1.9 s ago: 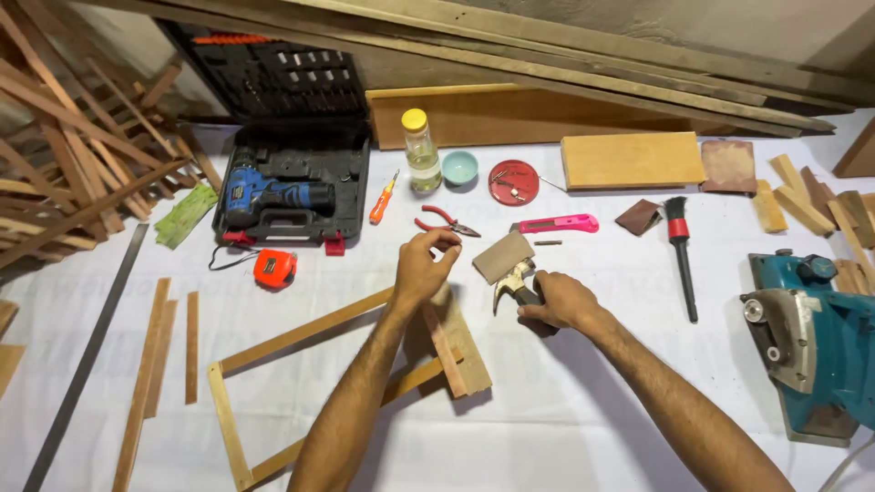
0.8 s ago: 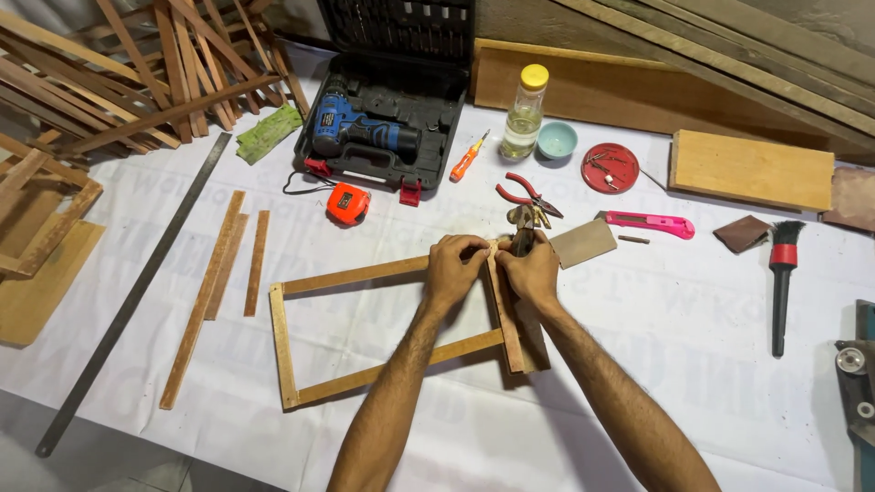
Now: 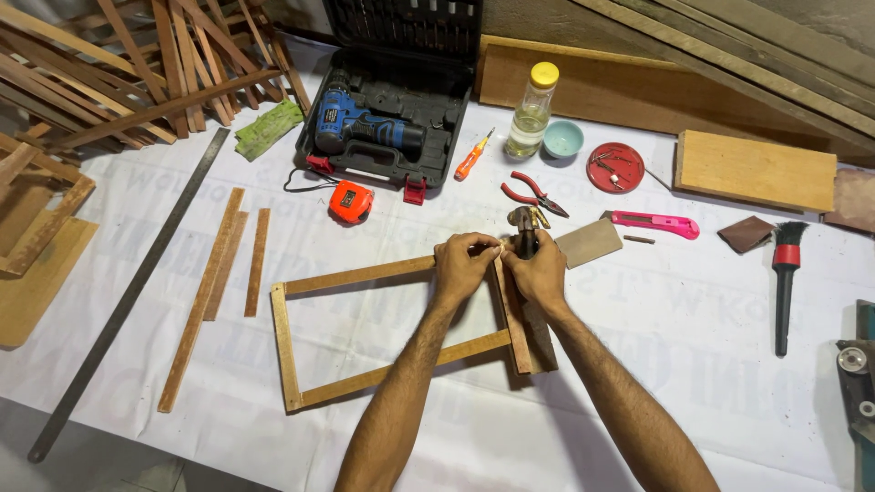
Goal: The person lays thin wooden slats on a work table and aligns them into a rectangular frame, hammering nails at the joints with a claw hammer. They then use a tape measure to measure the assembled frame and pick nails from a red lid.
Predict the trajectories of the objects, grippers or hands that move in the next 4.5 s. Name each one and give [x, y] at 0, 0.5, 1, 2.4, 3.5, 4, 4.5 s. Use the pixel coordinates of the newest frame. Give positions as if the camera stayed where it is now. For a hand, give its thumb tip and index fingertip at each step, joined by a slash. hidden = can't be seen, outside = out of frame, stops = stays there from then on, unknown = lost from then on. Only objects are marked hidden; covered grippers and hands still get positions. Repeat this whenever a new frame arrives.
claw hammer with black handle: [525, 235] [527, 235] [525, 235] [516, 245] [565, 246] [581, 252] [562, 248]
rectangular wooden slat frame: [402, 327] [401, 325] [399, 325] [400, 324] [402, 319] [422, 307] [422, 305]
left hand: [499, 249]/[496, 246] [500, 249]/[496, 246] [496, 251]/[494, 244] [493, 250]/[497, 243] [507, 260]/[471, 236] [531, 257]/[495, 230] [536, 252]/[497, 235]
right hand: [504, 251]/[519, 244] [505, 251]/[520, 243] [511, 249]/[526, 237] [509, 260]/[522, 244] [551, 256]/[559, 258] [569, 261]/[578, 258] [553, 264]/[561, 246]

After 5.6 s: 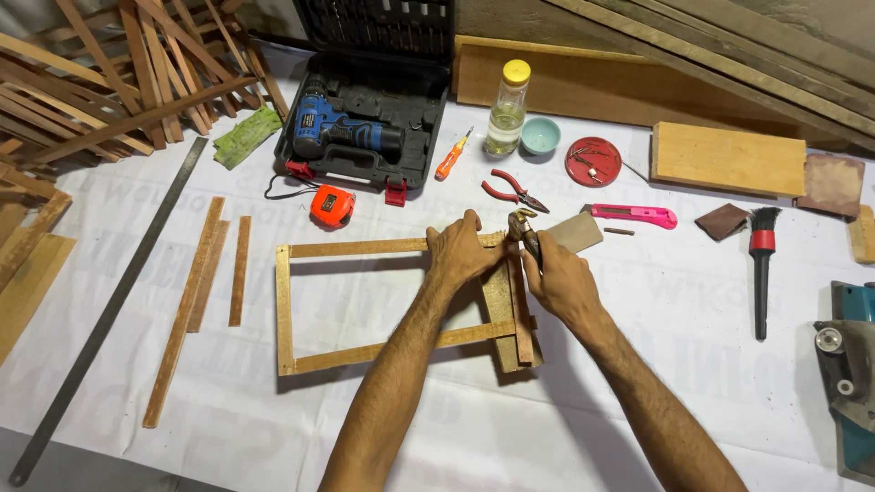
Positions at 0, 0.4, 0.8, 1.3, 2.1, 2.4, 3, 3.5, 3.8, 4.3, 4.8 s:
claw hammer with black handle: [529, 239] [530, 237] [534, 236] [564, 258] [583, 281] stops
rectangular wooden slat frame: [402, 302] [400, 302] [400, 299] [400, 298] [404, 297] [406, 300] [397, 274] [393, 271] stops
left hand: [514, 244]/[477, 229] [514, 243]/[476, 228] [515, 247]/[476, 231] [510, 244]/[515, 231] [520, 298]/[515, 271] [524, 380]/[520, 334] [516, 328]/[513, 305] [516, 323]/[513, 304] stops
right hand: [525, 256]/[536, 246] [524, 251]/[535, 235] [527, 250]/[537, 241] [563, 271]/[578, 252] [573, 302]/[579, 281] [528, 331]/[525, 319] [525, 312]/[525, 299] stops

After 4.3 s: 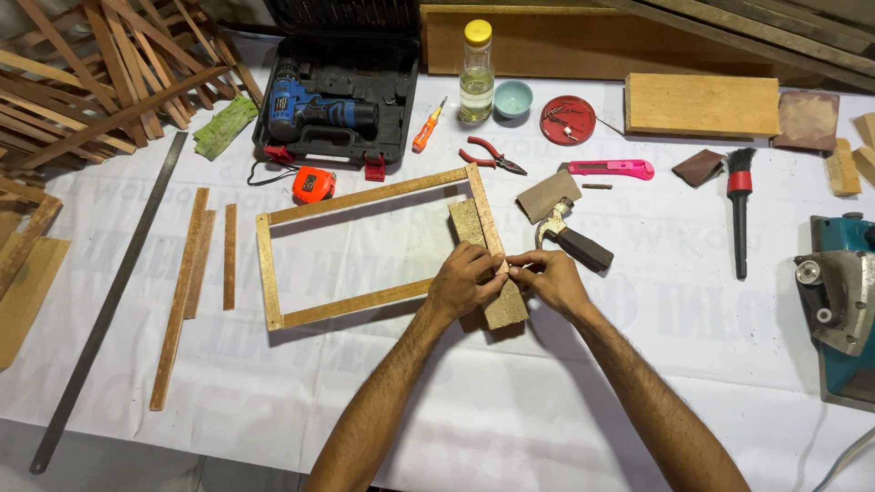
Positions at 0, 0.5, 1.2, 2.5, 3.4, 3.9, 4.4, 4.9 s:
left hand: [503, 277]/[499, 260] [503, 277]/[496, 260] [505, 275]/[498, 261] [500, 271]/[498, 254] [530, 223]/[525, 207] [564, 125]/[561, 117] [580, 103]/[578, 97] [584, 96]/[581, 90]
right hand: [512, 272]/[507, 263] [512, 272]/[507, 263] [511, 272]/[506, 263] [506, 263]/[510, 262] [549, 213]/[553, 211] [594, 123]/[594, 122] [598, 100]/[594, 89] [600, 105]/[602, 101]

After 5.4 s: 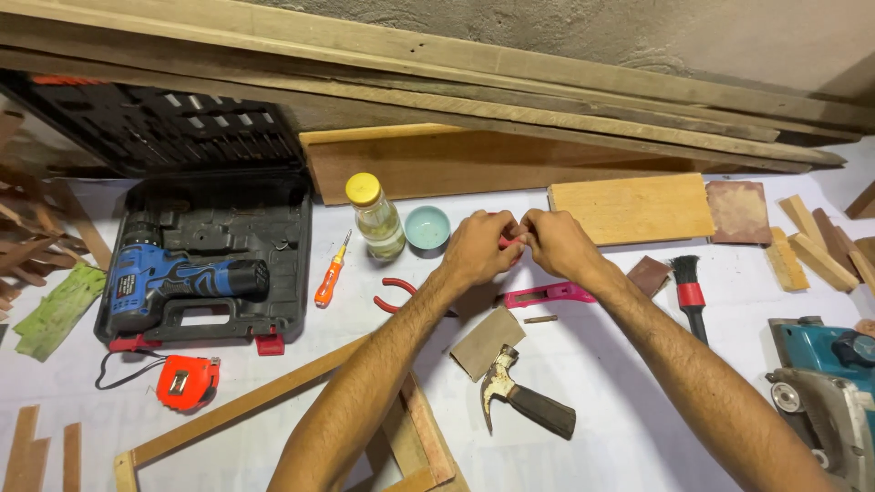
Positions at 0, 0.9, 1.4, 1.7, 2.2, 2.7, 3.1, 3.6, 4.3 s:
claw hammer with black handle: [525, 400] [516, 396] [507, 426] [487, 425] [487, 425] [486, 419] [485, 419] [489, 460] [480, 454]
rectangular wooden slat frame: [284, 452] [284, 452] [284, 452] [292, 458] [287, 453] [294, 449] [297, 443] [296, 435] [302, 428]
left hand: [521, 244]/[511, 236] [450, 426]/[445, 414] outside/[437, 477] outside/[436, 476] outside/[447, 475] outside/[451, 484] outside/[452, 488] outside/[449, 480] [460, 481]/[452, 460]
right hand: [532, 235]/[530, 232] [502, 449]/[513, 396] [481, 484]/[494, 479] outside/[467, 465] [460, 489]/[471, 463] [461, 486]/[473, 458] [467, 486]/[477, 461] outside outside

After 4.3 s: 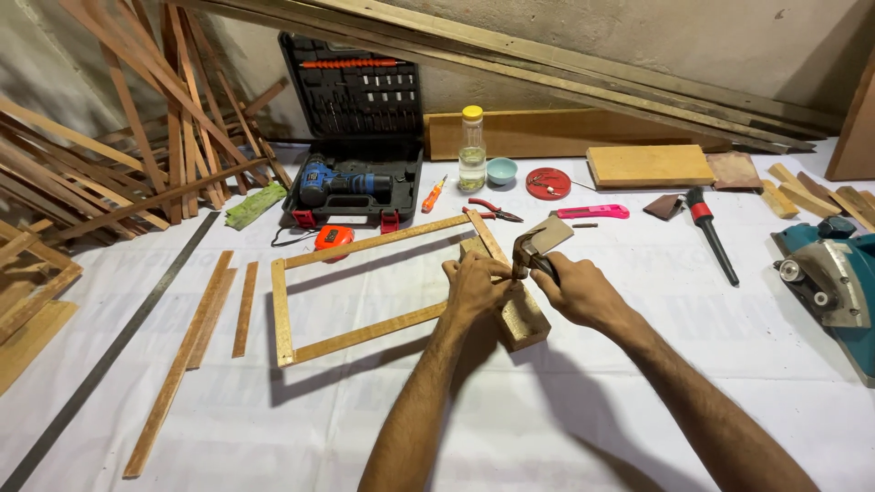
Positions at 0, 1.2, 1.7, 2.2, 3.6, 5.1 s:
claw hammer with black handle: [537, 261] [536, 264] [534, 266] [533, 267] [552, 284] [549, 261]
rectangular wooden slat frame: [392, 286] [391, 282] [391, 288] [390, 286] [395, 309] [386, 321]
left hand: [521, 286]/[515, 277] [515, 280]/[507, 271] [518, 294]/[499, 252] [518, 291]/[501, 255] [525, 279]/[511, 263] [511, 281]/[504, 273]
right hand: [536, 274]/[547, 274] [533, 275]/[542, 272] [537, 269]/[545, 261] [532, 279]/[539, 271] [525, 305]/[548, 291] [545, 279]/[555, 273]

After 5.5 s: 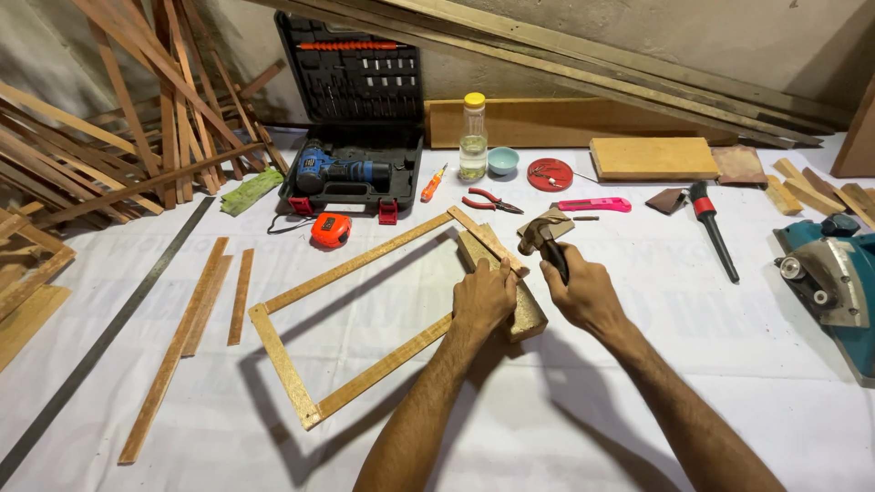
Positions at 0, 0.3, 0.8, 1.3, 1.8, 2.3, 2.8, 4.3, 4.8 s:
claw hammer with black handle: [548, 249] [544, 252] [540, 264] [614, 280] [612, 276] [612, 292] stops
rectangular wooden slat frame: [386, 310] [384, 312] [382, 309] [420, 271] [419, 274] [416, 273] [456, 246] [536, 230] [498, 259]
thick wooden block: [506, 286] [506, 286] [506, 286] [506, 286] [506, 286] [506, 286] [506, 286] [434, 266] [343, 281]
left hand: [513, 275]/[506, 262] [512, 273]/[503, 276] [510, 278]/[505, 263] [535, 289]/[531, 265] [530, 293]/[524, 270] [454, 310]/[420, 323] [490, 319]/[448, 314] [457, 302]/[423, 267] [370, 314]/[333, 287]
right hand: [543, 269]/[556, 267] [540, 269]/[554, 265] [538, 277]/[550, 269] [603, 286]/[617, 281] [602, 289]/[617, 268] [515, 257]/[521, 265] [571, 270]/[576, 273] [645, 266]/[635, 269] [607, 272]/[601, 278]

